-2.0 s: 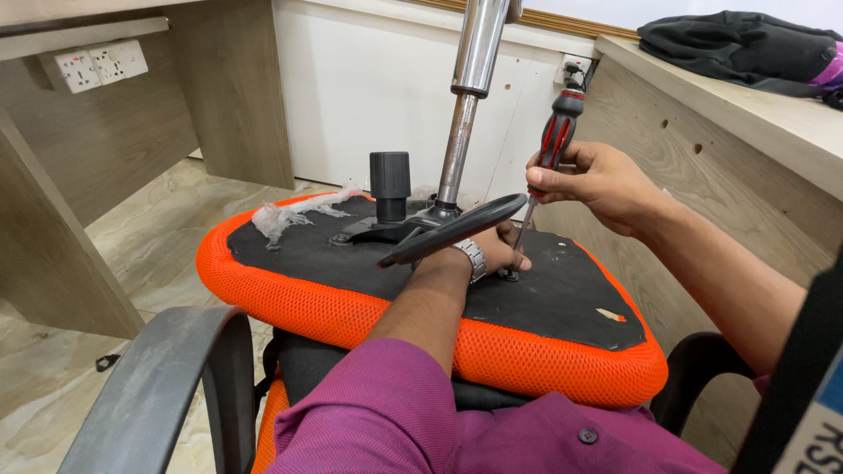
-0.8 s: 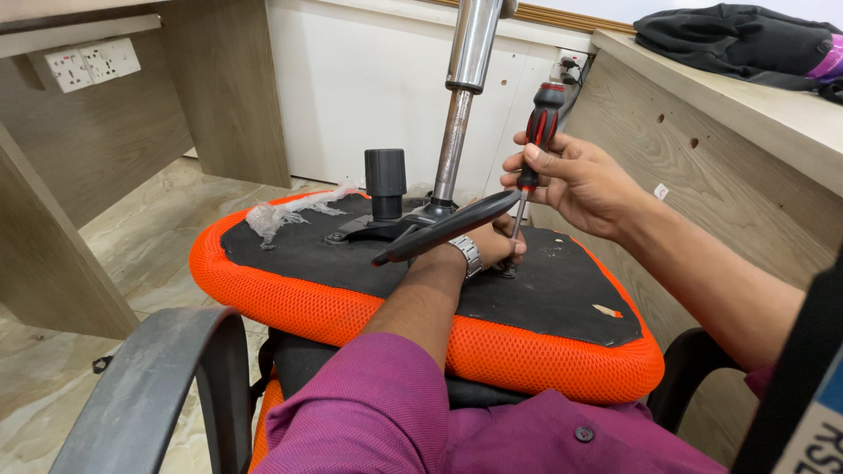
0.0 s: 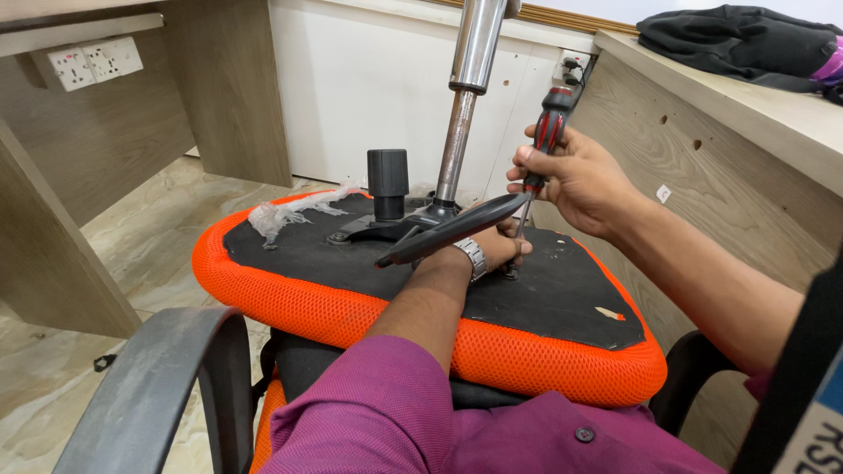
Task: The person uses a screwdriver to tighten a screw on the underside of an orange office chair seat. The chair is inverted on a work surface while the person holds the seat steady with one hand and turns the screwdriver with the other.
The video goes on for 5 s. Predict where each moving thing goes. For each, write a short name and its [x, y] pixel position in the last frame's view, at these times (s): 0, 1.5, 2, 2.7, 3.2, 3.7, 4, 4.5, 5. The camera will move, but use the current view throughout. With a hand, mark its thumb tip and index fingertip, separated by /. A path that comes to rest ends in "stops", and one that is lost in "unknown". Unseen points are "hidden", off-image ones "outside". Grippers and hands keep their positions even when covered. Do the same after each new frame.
right hand: [525, 146]/[525, 140] [522, 175]/[519, 164] [526, 172]/[521, 158] [527, 156]/[520, 148] [517, 140]/[521, 160] [523, 170]/[518, 159] [527, 167]/[517, 154] [532, 160]/[520, 140] [528, 156]/[523, 145]

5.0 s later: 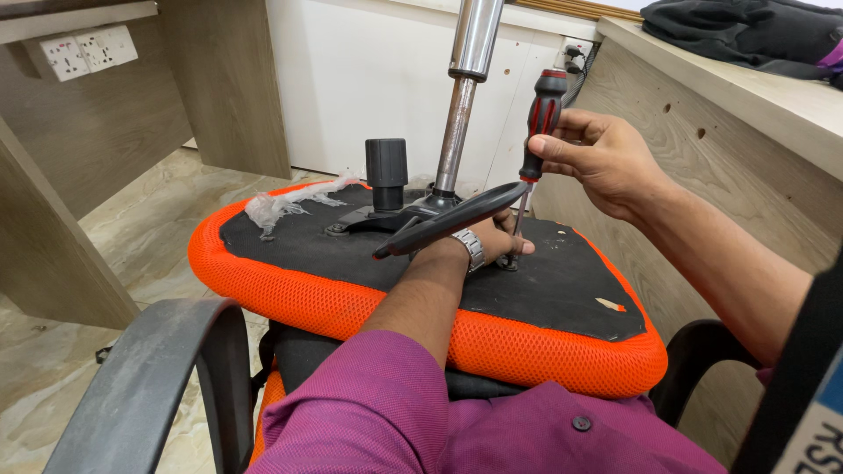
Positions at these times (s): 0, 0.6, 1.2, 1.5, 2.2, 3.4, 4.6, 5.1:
red and black screwdriver: [535, 154] [532, 153] [532, 150] [538, 153] [544, 155] [541, 153] [552, 152] [552, 153]
left hand: [534, 251]/[509, 246] [534, 247]/[515, 240] [537, 243]/[517, 232] [537, 248]/[512, 241] [538, 250]/[528, 245] [529, 265]/[520, 252] [529, 247]/[517, 247] [533, 233]/[520, 228]
right hand: [535, 143]/[530, 131] [528, 151]/[528, 140] [527, 156]/[526, 138] [534, 159]/[525, 140] [539, 163]/[527, 150] [536, 157]/[528, 133] [542, 137]/[553, 127] [552, 136]/[543, 111]

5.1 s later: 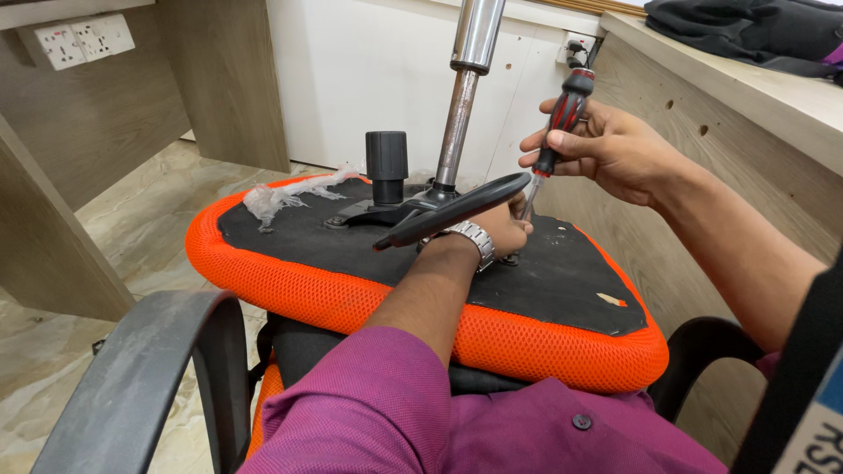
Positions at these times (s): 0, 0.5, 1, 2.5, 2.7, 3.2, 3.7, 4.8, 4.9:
left hand: [532, 231]/[518, 226] [534, 217]/[535, 203] [539, 230]/[531, 227] [533, 223]/[531, 220] [536, 217]/[531, 217] [545, 178]/[553, 192] [541, 180]/[550, 185] [533, 186]/[540, 192] [537, 187]/[540, 192]
right hand: [551, 134]/[542, 108] [548, 137]/[536, 113] [533, 103]/[543, 130] [519, 113]/[528, 105] [527, 98]/[536, 103] [546, 84]/[558, 111] [539, 83]/[549, 101] [526, 107]/[532, 109] [524, 107]/[533, 110]

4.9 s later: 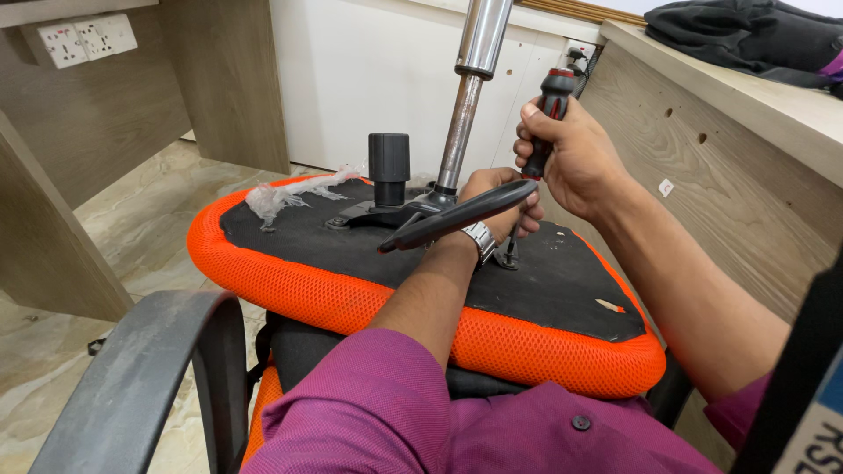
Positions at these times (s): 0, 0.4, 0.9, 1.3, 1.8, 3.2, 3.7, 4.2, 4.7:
left hand: [536, 190]/[539, 195] [543, 201]/[538, 202] [543, 209]/[536, 217] [541, 202]/[540, 211] [538, 211]/[535, 221] [534, 208]/[538, 216] [530, 212]/[535, 216] [529, 236]/[526, 221] [528, 269]/[516, 245]
right hand: [524, 110]/[533, 114] [528, 113]/[535, 117] [535, 89]/[555, 114] [538, 145]/[543, 116] [530, 124]/[537, 110] [527, 156]/[540, 142] [532, 153]/[540, 127] [536, 143]/[525, 104] [535, 146]/[532, 125]

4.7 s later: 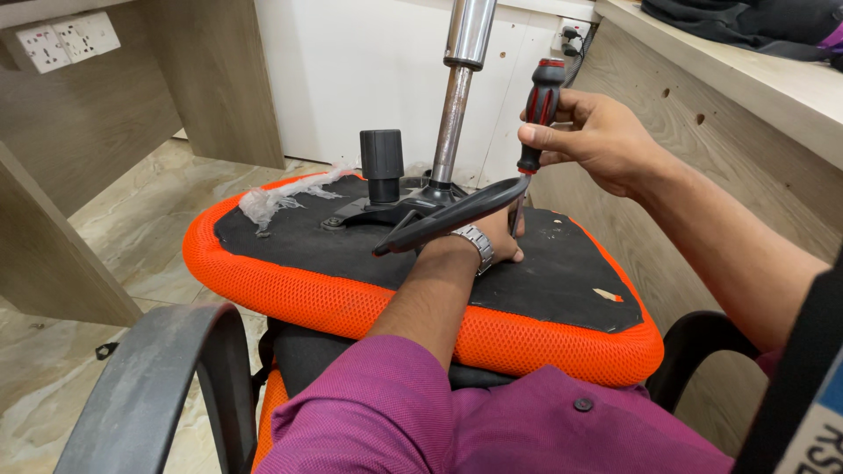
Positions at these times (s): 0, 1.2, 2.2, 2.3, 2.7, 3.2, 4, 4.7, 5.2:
left hand: [524, 260]/[511, 236] [521, 257]/[514, 241] [523, 245]/[515, 226] [522, 245]/[515, 227] [524, 250]/[514, 231] [525, 255]/[512, 236] [521, 252]/[510, 235] [523, 247]/[513, 232] [524, 219]/[522, 209]
right hand: [527, 135]/[523, 114] [536, 122]/[538, 111] [515, 112]/[521, 99] [519, 106]/[528, 99] [504, 88]/[527, 108] [520, 80]/[542, 104] [496, 68]/[519, 99] [503, 72]/[524, 96] [492, 81]/[519, 100]

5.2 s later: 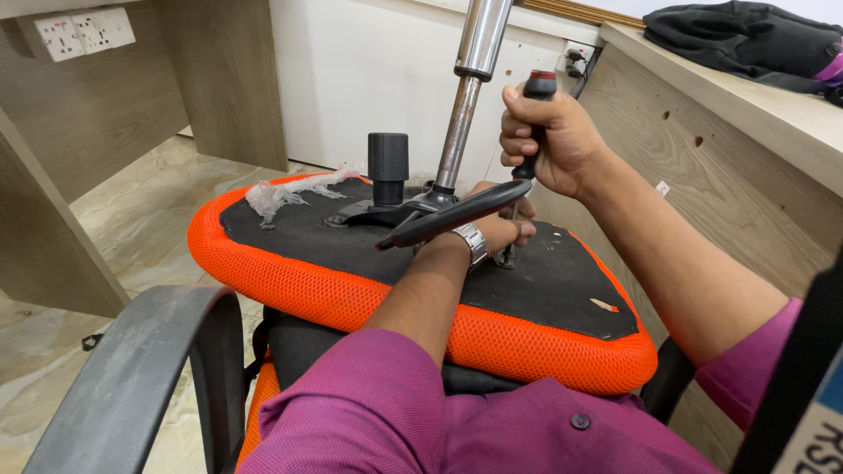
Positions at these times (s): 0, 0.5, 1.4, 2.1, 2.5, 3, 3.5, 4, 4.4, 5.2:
right hand: [506, 92]/[531, 112] [515, 89]/[533, 109] [520, 84]/[530, 112] [528, 79]/[534, 113] [510, 86]/[531, 114] [509, 92]/[522, 106] [500, 111]/[512, 115] [514, 101]/[531, 118] [507, 116]/[534, 116] [520, 91]/[524, 115]

